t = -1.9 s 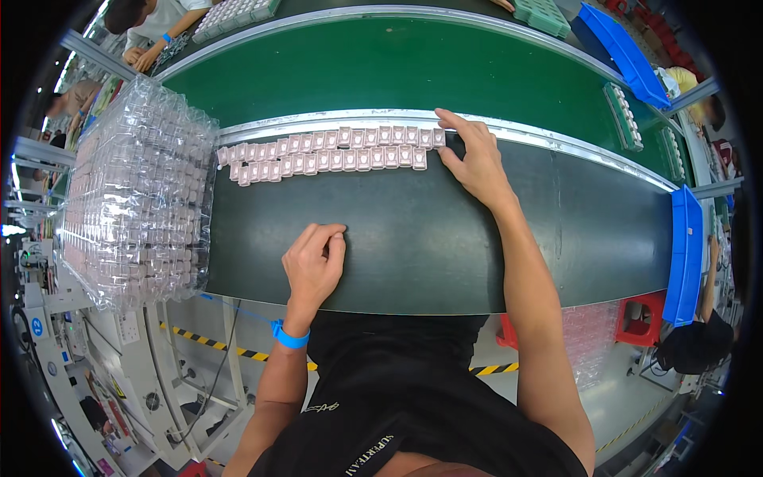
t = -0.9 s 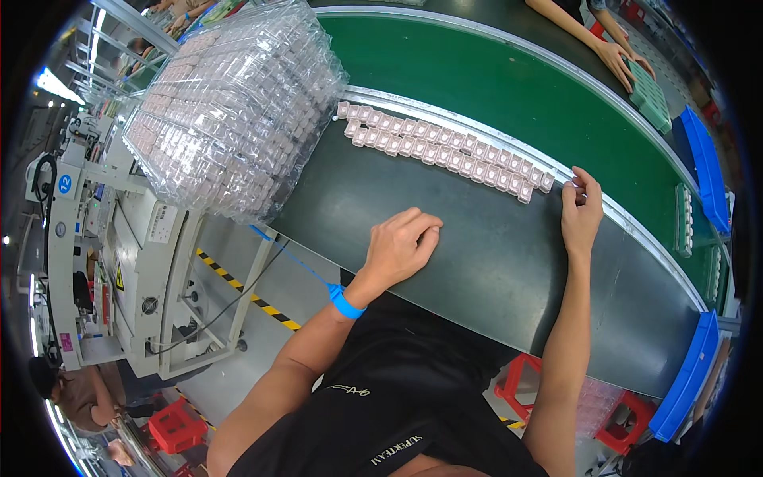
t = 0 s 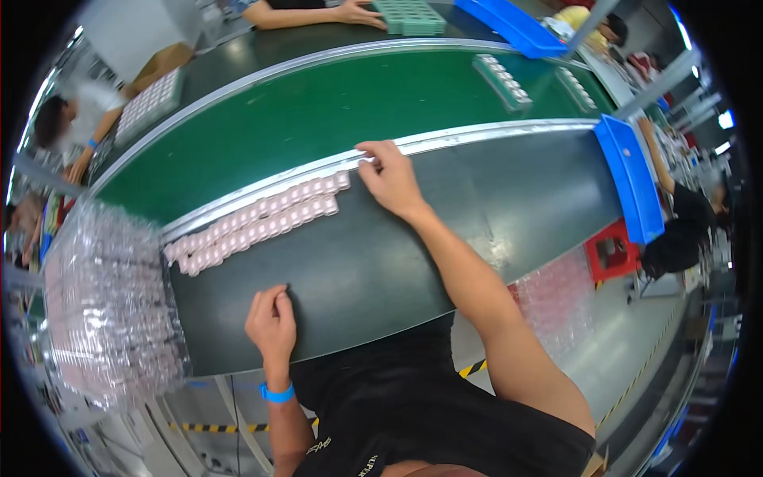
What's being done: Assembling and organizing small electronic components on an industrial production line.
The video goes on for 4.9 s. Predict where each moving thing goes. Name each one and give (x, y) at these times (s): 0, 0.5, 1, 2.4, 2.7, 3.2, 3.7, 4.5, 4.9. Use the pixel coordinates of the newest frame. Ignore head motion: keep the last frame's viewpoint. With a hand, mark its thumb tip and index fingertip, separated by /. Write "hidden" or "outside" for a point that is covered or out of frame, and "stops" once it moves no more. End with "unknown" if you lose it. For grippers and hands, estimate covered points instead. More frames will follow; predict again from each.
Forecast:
metal fixture with slots: (502, 82) (499, 81) (491, 83) (461, 208) (461, 206) (461, 206) (460, 204) (454, 211) (454, 211)
flat green strip: hidden hidden hidden (444, 199) (446, 199) (444, 199) (443, 198) (378, 204) (271, 279)
flat green strip: hidden hidden hidden hidden hidden (478, 195) (478, 192) (429, 349) (331, 332)
left hand: (280, 294)/(283, 288) (276, 293)/(279, 287) (277, 294)/(280, 288) (455, 223)/(440, 201) (461, 226)/(441, 196) (459, 225)/(440, 194) (455, 221)/(443, 195) (370, 234)/(374, 199) (275, 305)/(266, 272)
right hand: (363, 163)/(359, 147) (500, 105)/(524, 89) (494, 104)/(513, 85) (483, 214)/(477, 206) (483, 216)/(477, 206) (482, 217)/(476, 207) (485, 213)/(476, 203) (458, 346)/(450, 345) (356, 328)/(355, 334)

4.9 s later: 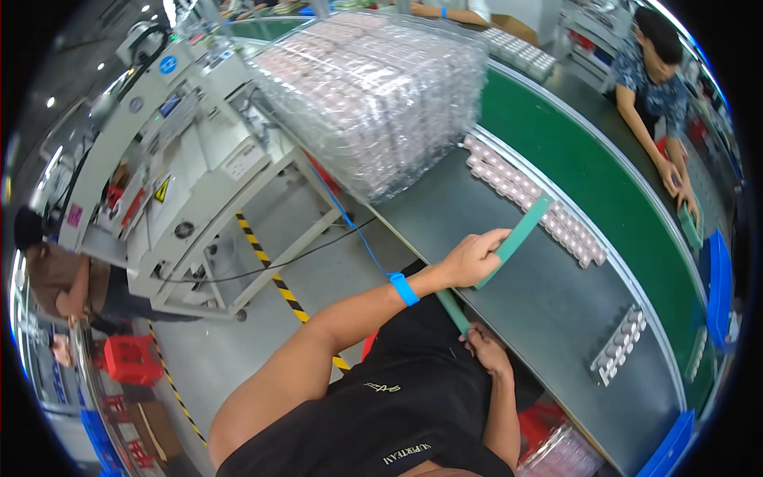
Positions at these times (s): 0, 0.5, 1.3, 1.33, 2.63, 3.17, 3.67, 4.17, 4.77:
flat green strip: (514, 241) (496, 220) (497, 220) (502, 218) (503, 215) (502, 214) (505, 215) stops
left hand: (495, 255)/(513, 233) (478, 242)/(489, 215) (483, 245)/(493, 217) (486, 245)/(495, 218) (484, 244)/(495, 221) (485, 242)/(497, 218) (487, 245)/(498, 220) stops

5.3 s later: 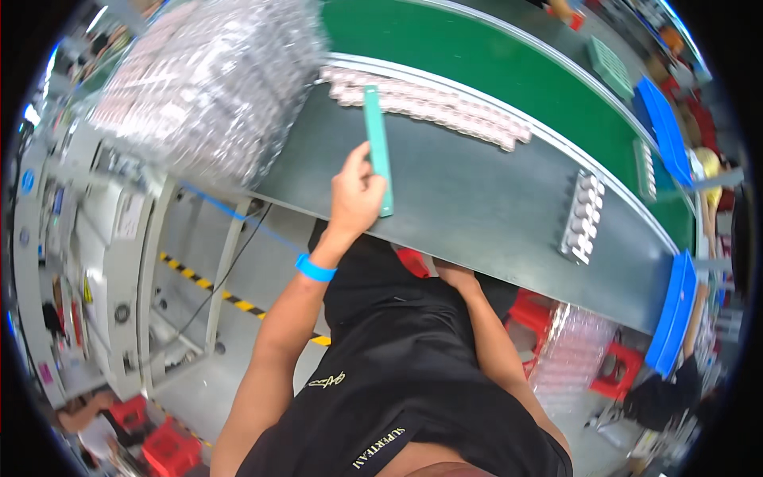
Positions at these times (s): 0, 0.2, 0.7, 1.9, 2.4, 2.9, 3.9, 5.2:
flat green strip: (378, 150) (397, 150) (463, 163) (478, 189) (587, 220) (656, 262) (664, 243) (664, 243)
flat green strip: hidden (441, 277) (532, 186) (504, 191) (602, 223) (655, 261) (665, 243) (665, 243)
left hand: (379, 174)/(376, 143) (384, 174)/(385, 143) (445, 192)/(443, 158) (428, 151)/(418, 105) (477, 167)/(472, 123) (461, 185)/(470, 174) (479, 201)/(488, 198) (487, 211)/(493, 208)

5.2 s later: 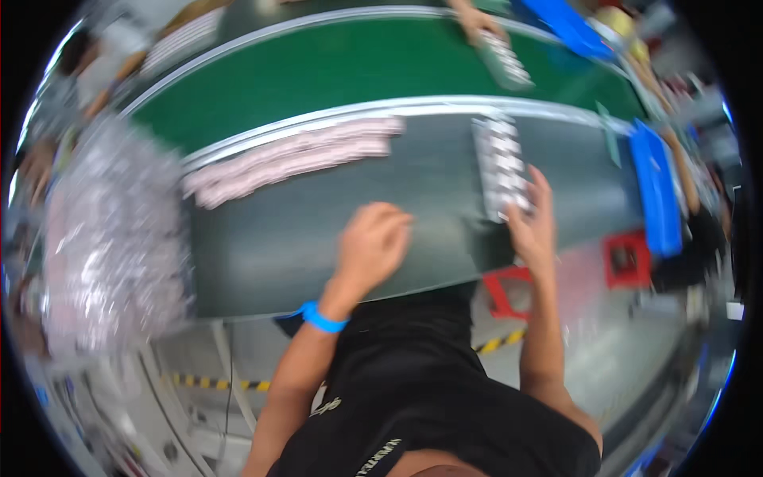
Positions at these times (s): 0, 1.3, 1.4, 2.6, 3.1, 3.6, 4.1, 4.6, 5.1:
small pink plastic housing: (497, 207) hidden hidden (458, 201) (410, 227) hidden hidden hidden hidden
small pink plastic housing: (519, 204) (534, 206) (533, 205) (536, 211) (426, 225) (439, 231) (426, 225) hidden hidden
small pink plastic housing: hidden hidden hidden (524, 196) (524, 196) (522, 201) (478, 211) (447, 231) (447, 231)
left hand: (409, 225)/(413, 219) (520, 215)/(523, 211) (520, 214)/(522, 210) (459, 204)/(465, 189) (402, 223)/(413, 206) (439, 247)/(443, 221) (429, 241)/(444, 230) (439, 247)/(442, 214) (449, 239)/(450, 213)
right hand: (516, 203)/(537, 170) (538, 210)/(543, 188) (541, 210)/(542, 191) (545, 213)/(543, 192) (437, 218)/(432, 206) (520, 205)/(520, 200) (482, 214)/(481, 196) (501, 203)/(502, 189) (519, 199)/(520, 189)

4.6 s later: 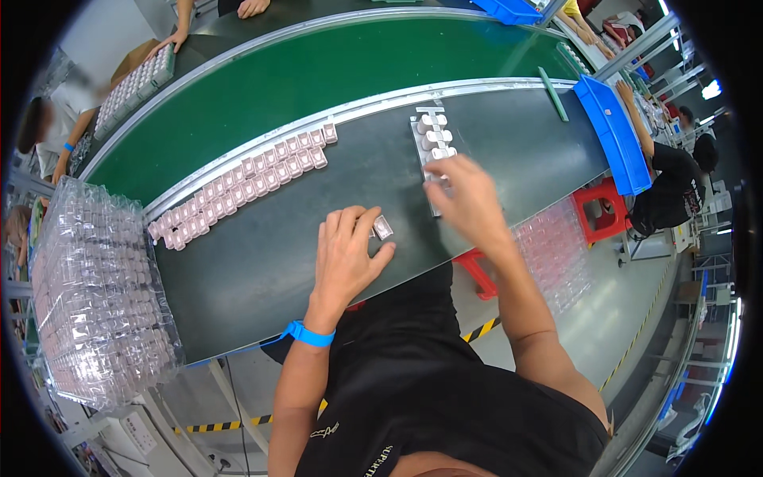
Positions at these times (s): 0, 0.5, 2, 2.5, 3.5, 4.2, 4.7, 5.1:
small pink plastic housing: (440, 174) (442, 173) (368, 222) stops
small pink plastic housing: (448, 153) hidden (392, 211) (381, 217) stops
small pink plastic housing: (434, 155) hidden hidden (442, 155) hidden (395, 214) stops
small pink plastic housing: (428, 138) (428, 138) (428, 138) (428, 138) (428, 138) (418, 143) (288, 246) (301, 247)
small pink plastic housing: (445, 136) (445, 136) (445, 136) (445, 136) (447, 135) (456, 137) (411, 211) (411, 211)
left hand: (383, 244)/(376, 212) (391, 233)/(384, 208) (383, 231)/(372, 210) (387, 234)/(371, 201) (406, 187)/(405, 156) (408, 136)/(410, 124) (275, 247)/(283, 231) (300, 256)/(302, 232)
right hand: (430, 184)/(428, 170) (450, 174)/(448, 163) (392, 200)/(398, 190) (449, 149)/(459, 143) (453, 130)/(456, 125) (459, 137)/(450, 127) (410, 182)/(411, 178) (432, 114)/(438, 115)

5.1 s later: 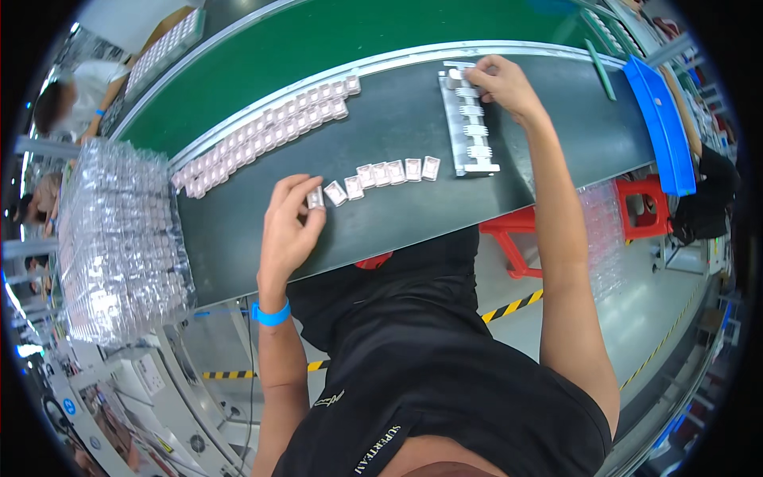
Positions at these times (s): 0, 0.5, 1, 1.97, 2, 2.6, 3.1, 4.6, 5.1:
metal fixture with slots: (467, 119) (467, 119) (467, 119) (467, 119) (467, 119) (467, 119) (467, 119) (553, 74) (579, 69)
small pink plastic housing: (315, 198) (332, 197) hidden hidden hidden hidden hidden hidden hidden
small pink plastic housing: (471, 74) (475, 75) (324, 189) (327, 189) (326, 189) (309, 192) (266, 230) (289, 207) (276, 218)
small pink plastic housing: (453, 78) (453, 78) (453, 78) (419, 111) (414, 120) (332, 166) (287, 214) hidden hidden
left hand: (314, 208)/(319, 183) (341, 205)/(334, 172) (299, 209)/(287, 178) (336, 202)/(325, 181) (335, 202)/(324, 182) (302, 212)/(305, 189) (276, 229)/(273, 205) (281, 223)/(277, 197) (267, 234)/(264, 207)
right hand: (464, 72)/(472, 75) (471, 75)/(474, 73) (330, 181)/(325, 168) (426, 101)/(424, 92) (419, 111)/(417, 102) (329, 150)/(338, 145) (285, 204)/(290, 196) (565, 86)/(570, 64) (576, 71)/(589, 49)

